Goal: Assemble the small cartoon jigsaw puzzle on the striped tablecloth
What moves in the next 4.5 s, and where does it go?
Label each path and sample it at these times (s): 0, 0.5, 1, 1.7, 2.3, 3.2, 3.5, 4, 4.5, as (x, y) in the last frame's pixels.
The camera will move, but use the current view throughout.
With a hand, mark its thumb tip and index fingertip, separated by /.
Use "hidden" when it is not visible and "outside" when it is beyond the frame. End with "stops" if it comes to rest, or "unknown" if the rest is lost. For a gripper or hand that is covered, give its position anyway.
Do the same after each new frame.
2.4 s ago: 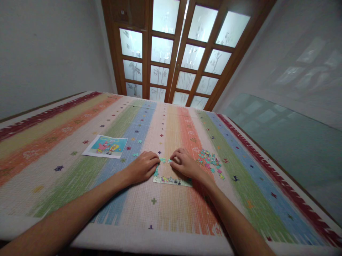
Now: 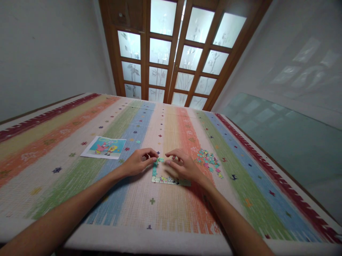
small turquoise puzzle piece: hidden hidden hidden hidden (131, 166) (165, 164) (168, 160) stops
left hand: (156, 159)/(157, 160) (159, 165)/(163, 164) (160, 169)/(165, 167) (135, 164)/(144, 162) (132, 169)/(131, 167) (163, 167)/(164, 167) (162, 171)/(166, 170) (162, 175)/(166, 171) (162, 175)/(166, 171)

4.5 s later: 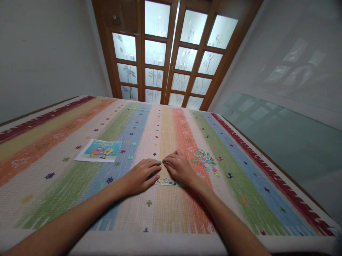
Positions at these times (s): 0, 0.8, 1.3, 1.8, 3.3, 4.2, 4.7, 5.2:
small turquoise puzzle piece: (142, 167) (142, 167) (142, 167) (142, 167) (142, 167) (142, 167) (143, 167) (153, 170)
left hand: (159, 176)/(163, 172) (159, 177)/(163, 173) (159, 176)/(163, 172) (159, 177)/(163, 172) (158, 175)/(162, 171) (139, 165)/(142, 162) (142, 168)/(141, 168) (153, 171)/(150, 174)
right hand: (165, 164)/(162, 164) (172, 162)/(173, 162) (171, 162)/(168, 162) (171, 162)/(167, 163) (186, 163)/(181, 166) (187, 163)/(181, 166) (186, 164)/(182, 166) (170, 172)/(166, 169)

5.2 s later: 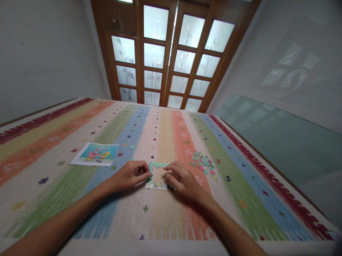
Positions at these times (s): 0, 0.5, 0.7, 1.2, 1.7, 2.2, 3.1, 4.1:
small turquoise puzzle piece: (150, 174) (158, 182) (161, 177) (171, 165) stops
left hand: (150, 175)/(147, 178) (156, 180)/(155, 180) (156, 178)/(156, 178) (154, 180)/(158, 177) stops
right hand: (168, 175)/(163, 173) (159, 186)/(155, 182) (162, 181)/(161, 177) (173, 167)/(173, 167) (173, 166)/(171, 167) (173, 166)/(171, 167) (173, 168)/(169, 169) (172, 168)/(170, 169)

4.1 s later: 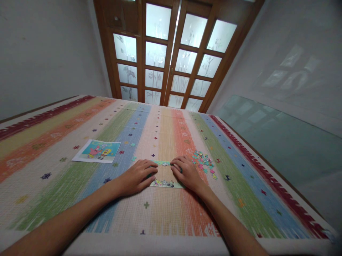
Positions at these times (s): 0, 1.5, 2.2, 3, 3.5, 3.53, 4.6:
small turquoise puzzle piece: (133, 144) (133, 144) (133, 144) (137, 148) (157, 175) (158, 176) (175, 164)
left hand: (155, 178)/(159, 175) (154, 176)/(158, 174) (131, 152)/(134, 143) (138, 152)/(139, 148) (159, 173)/(157, 168) (159, 173)/(157, 169) (137, 161)/(140, 160)
right hand: (172, 166)/(170, 168) (173, 166)/(170, 168) (177, 163)/(173, 160) (176, 163)/(174, 163) (160, 183)/(156, 179) (160, 182)/(156, 178) (177, 166)/(175, 167)

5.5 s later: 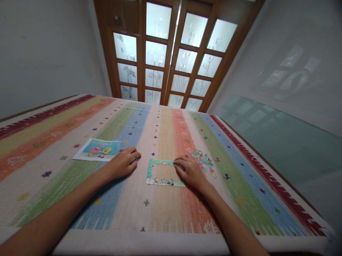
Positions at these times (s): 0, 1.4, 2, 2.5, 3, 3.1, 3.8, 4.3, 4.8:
small turquoise puzzle piece: hidden (136, 158) (142, 162) (146, 163) (161, 178) (161, 178) (179, 162) stops
left hand: (136, 160)/(140, 161) (133, 162)/(139, 161) (139, 163)/(143, 165) (143, 164)/(147, 165) (159, 177)/(159, 179) (159, 176)/(159, 179) (152, 171)/(157, 168) stops
right hand: (176, 165)/(173, 166) (175, 165)/(172, 165) (175, 166)/(172, 167) (175, 164)/(172, 164) (160, 180)/(158, 179) (161, 178)/(160, 180) (179, 163)/(177, 164) stops

